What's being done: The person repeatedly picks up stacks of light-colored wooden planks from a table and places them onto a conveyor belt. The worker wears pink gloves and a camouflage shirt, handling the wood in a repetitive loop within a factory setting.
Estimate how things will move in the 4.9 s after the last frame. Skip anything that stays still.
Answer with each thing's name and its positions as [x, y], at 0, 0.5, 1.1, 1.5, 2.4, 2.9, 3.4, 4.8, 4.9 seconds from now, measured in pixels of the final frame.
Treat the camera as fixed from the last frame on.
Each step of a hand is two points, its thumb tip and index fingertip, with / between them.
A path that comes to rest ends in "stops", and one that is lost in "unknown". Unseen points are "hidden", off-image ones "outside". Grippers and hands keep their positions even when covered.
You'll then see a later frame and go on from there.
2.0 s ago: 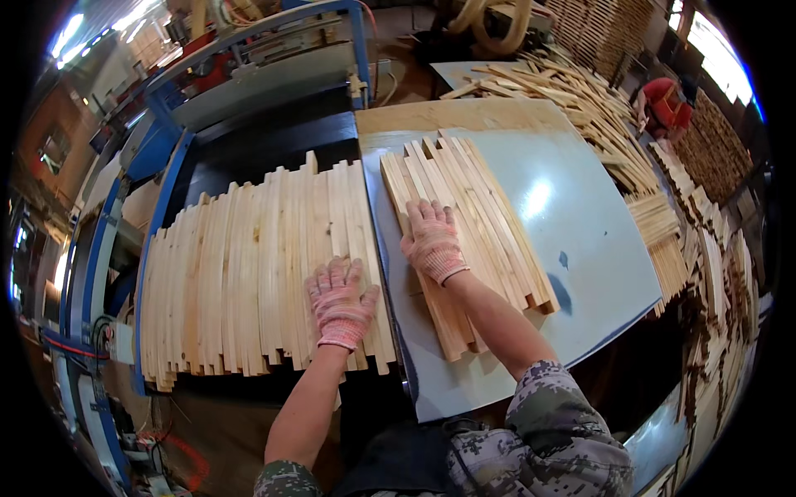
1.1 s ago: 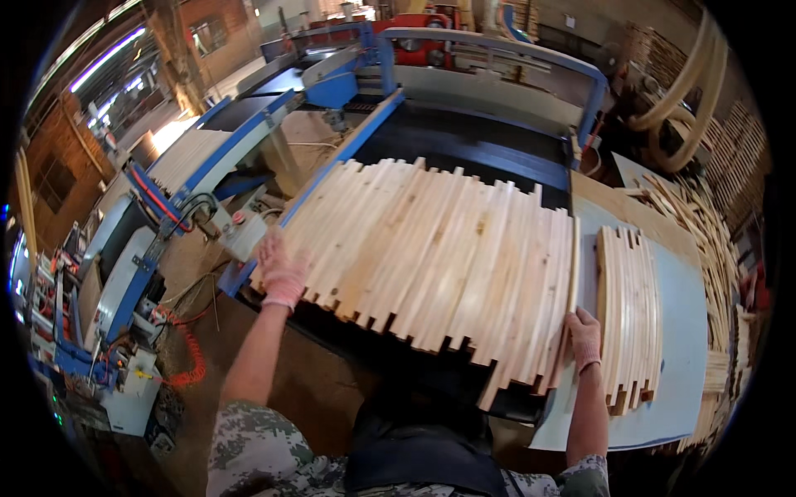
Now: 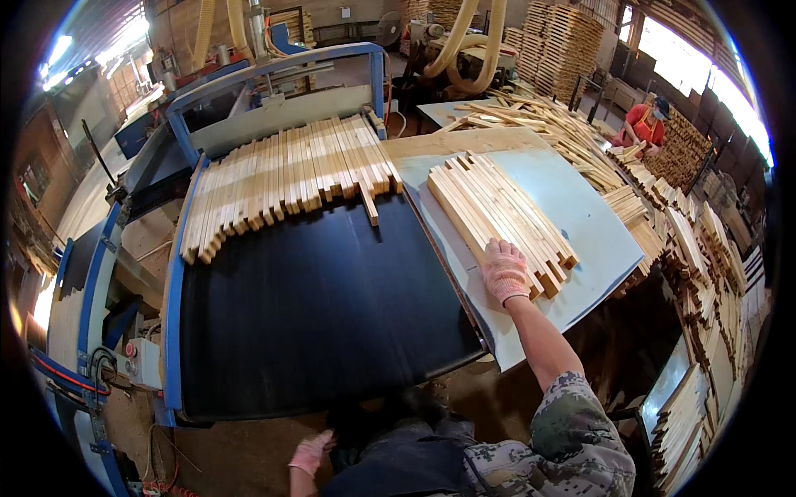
left hand: [328, 432]/[333, 433] [337, 468]/[334, 469] [354, 426]/[349, 427] [394, 420]/[383, 422] [491, 395]/[478, 391] [567, 357]/[558, 359] [579, 365]/[573, 368] [656, 372]/[652, 363] [652, 376]/[643, 373]
right hand: [490, 263]/[494, 241] [447, 318]/[450, 290] [490, 451]/[494, 449] [495, 467]/[494, 470] [520, 478]/[513, 479] [587, 457]/[575, 463] [646, 456]/[645, 469] [659, 436]/[653, 441] [656, 438]/[650, 441]

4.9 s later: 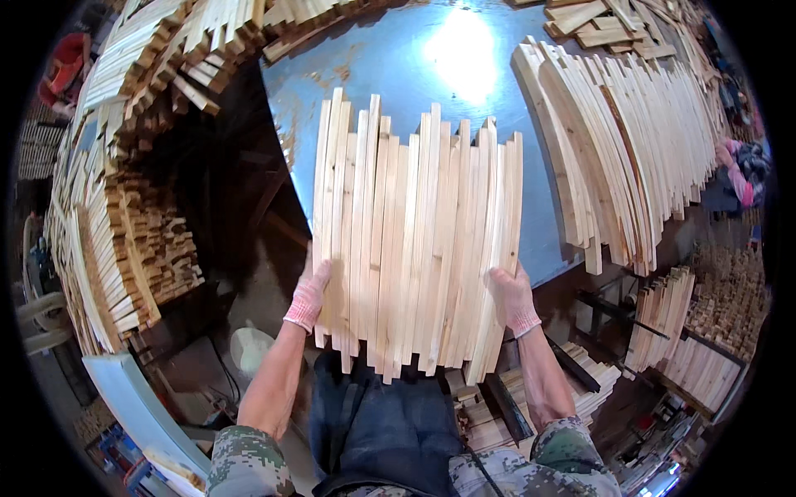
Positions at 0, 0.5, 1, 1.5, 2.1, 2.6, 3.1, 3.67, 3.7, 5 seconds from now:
small batch of pale wooden planks: [193, 491] [193, 491] [193, 491] [193, 491] [193, 491] [193, 491] [191, 490] outside outside outside
flat batch of pale wooden planks: [415, 242] [383, 286] [210, 399] [171, 493] [149, 455] [131, 441] [141, 467] outside outside outside
left hand: [328, 260]/[324, 245] [337, 331]/[334, 306] [246, 423]/[228, 384] [213, 474]/[201, 454] [181, 447]/[194, 439] [151, 443]/[165, 446] [213, 496]/outside outside outside outside
right hand: [494, 272]/[496, 255] [489, 291]/[482, 275] [384, 297]/[380, 286] [168, 439]/[154, 397] [124, 374]/[126, 373] [108, 354]/[109, 353] [119, 401]/[121, 395] [180, 472]/[177, 463] [184, 476]/[182, 467] outside

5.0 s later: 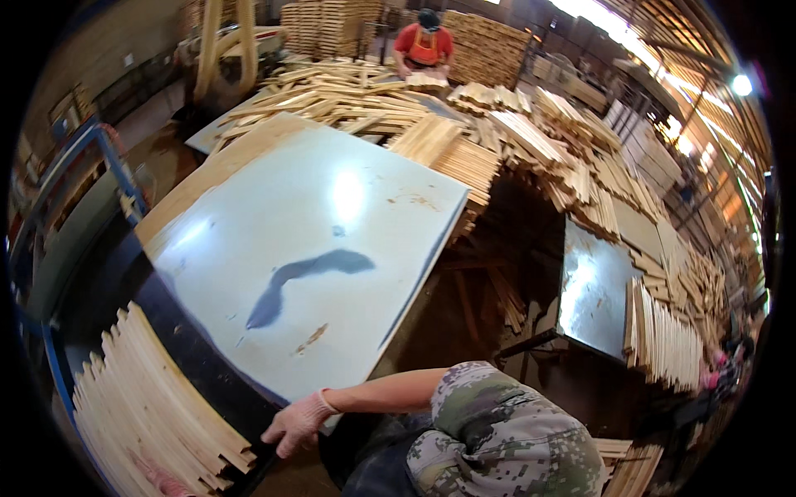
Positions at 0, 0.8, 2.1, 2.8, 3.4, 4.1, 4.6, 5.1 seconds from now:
flat batch of pale wooden planks: [172, 404] [273, 339] hidden hidden hidden hidden hidden hidden
left hand: [140, 460]/[131, 456] [480, 321]/[473, 320] [499, 206]/[497, 211] [488, 152]/[479, 152] [498, 144]/[493, 142] [507, 134]/[496, 135] [511, 136]/[500, 140] [505, 141]/[493, 144]
right hand: [285, 453]/[279, 451] [509, 393]/[509, 403] [525, 302]/[525, 302] [570, 164]/[573, 165] [559, 155]/[560, 157] [557, 147]/[557, 149] [555, 144]/[558, 149] [560, 146]/[565, 148]

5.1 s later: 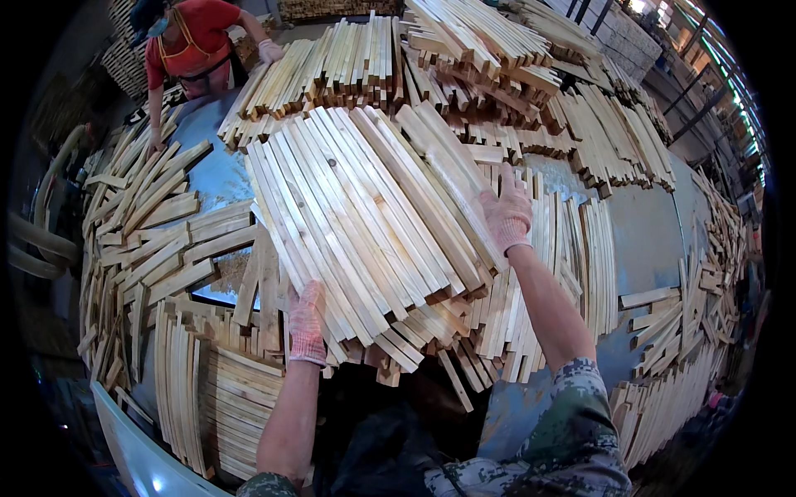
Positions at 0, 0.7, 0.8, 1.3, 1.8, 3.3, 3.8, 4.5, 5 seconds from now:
thick layered stack of wooden planks: [367, 230] [367, 224] [362, 231] [356, 229] [358, 235] [368, 235] [372, 232] [389, 292] [394, 329]
single broad wooden plank: [458, 184] [456, 191] [455, 194] [468, 193] [464, 198] [460, 212] [468, 242] [310, 211] [310, 211]
left hand: [311, 283]/[302, 274] [309, 287]/[303, 278] [305, 289]/[301, 282] [302, 284]/[308, 278] [300, 291]/[303, 286] [301, 286]/[309, 280] [291, 285]/[302, 279] [321, 355]/[314, 324] [308, 360]/[321, 351]
right hand: [486, 187]/[504, 177] [472, 204]/[478, 223] [459, 216]/[466, 225] [478, 213]/[474, 215] [477, 211]/[477, 214] [459, 218]/[467, 217] [466, 231]/[468, 220] [493, 318]/[488, 291] [499, 350]/[501, 337]

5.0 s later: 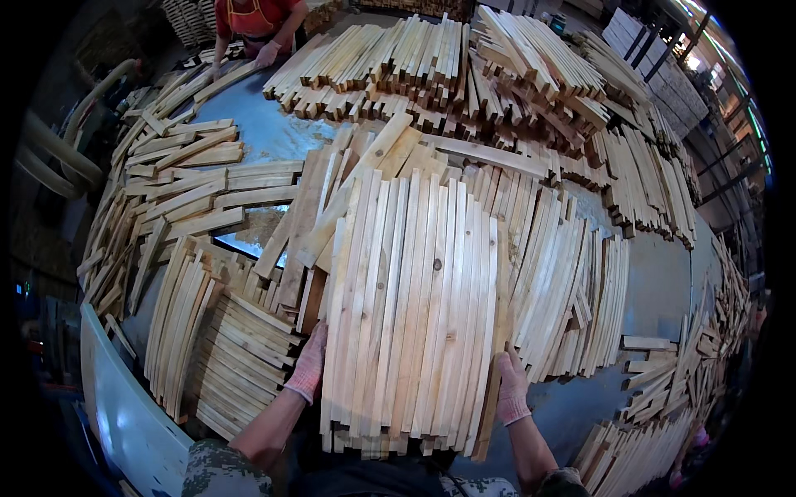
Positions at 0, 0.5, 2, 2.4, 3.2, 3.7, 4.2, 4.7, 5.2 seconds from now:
thick layered stack of wooden planks: [414, 311] [409, 330] [232, 346] [180, 470] [150, 472] [143, 457] [139, 464] stops
left hand: [322, 323]/[335, 319] [318, 334]/[335, 328] [181, 431]/[181, 385] outside/[173, 481] [154, 495]/[157, 480] [150, 481]/[146, 475] [139, 482]/[142, 473] [154, 494]/[148, 477] outside/[141, 486]
right hand: [506, 354]/[509, 343] [488, 373]/[485, 368] [336, 334]/[324, 321] [180, 449]/[187, 445] [142, 454]/[148, 450] [130, 435]/[145, 425] [126, 452]/[121, 434] outside/[161, 489] outside

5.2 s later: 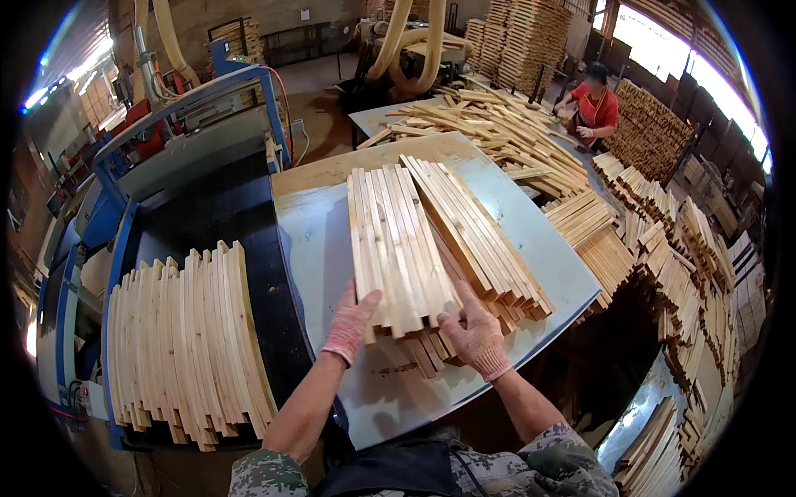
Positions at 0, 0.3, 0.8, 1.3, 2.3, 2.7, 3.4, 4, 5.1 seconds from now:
thick layered stack of wooden planks: [475, 248] [475, 248] [475, 248] [475, 248] [440, 265] [443, 256] [443, 256] [443, 256] [431, 266]
narrow bundle of pale wooden planks: [396, 248] [398, 250] [317, 300] [297, 311] [265, 317] [276, 317] [243, 216] stops
single thin wooden strip: hidden hidden hidden hidden [296, 308] [303, 304] [316, 297] [358, 309] [371, 309]
left hand: [383, 292]/[369, 277] [386, 297]/[365, 278] [316, 360]/[283, 334] [290, 357]/[271, 340] [299, 355]/[284, 329] [282, 360]/[264, 335] [105, 408]/[89, 402] [132, 380]/[122, 361] [382, 338]/[374, 319]
right hand: [442, 316]/[461, 286] [423, 264]/[440, 258] [336, 322]/[362, 304] [309, 334]/[326, 315] [357, 308]/[356, 275] [308, 321]/[324, 295] [354, 327]/[350, 295] [384, 328]/[391, 292] [433, 272]/[430, 251]

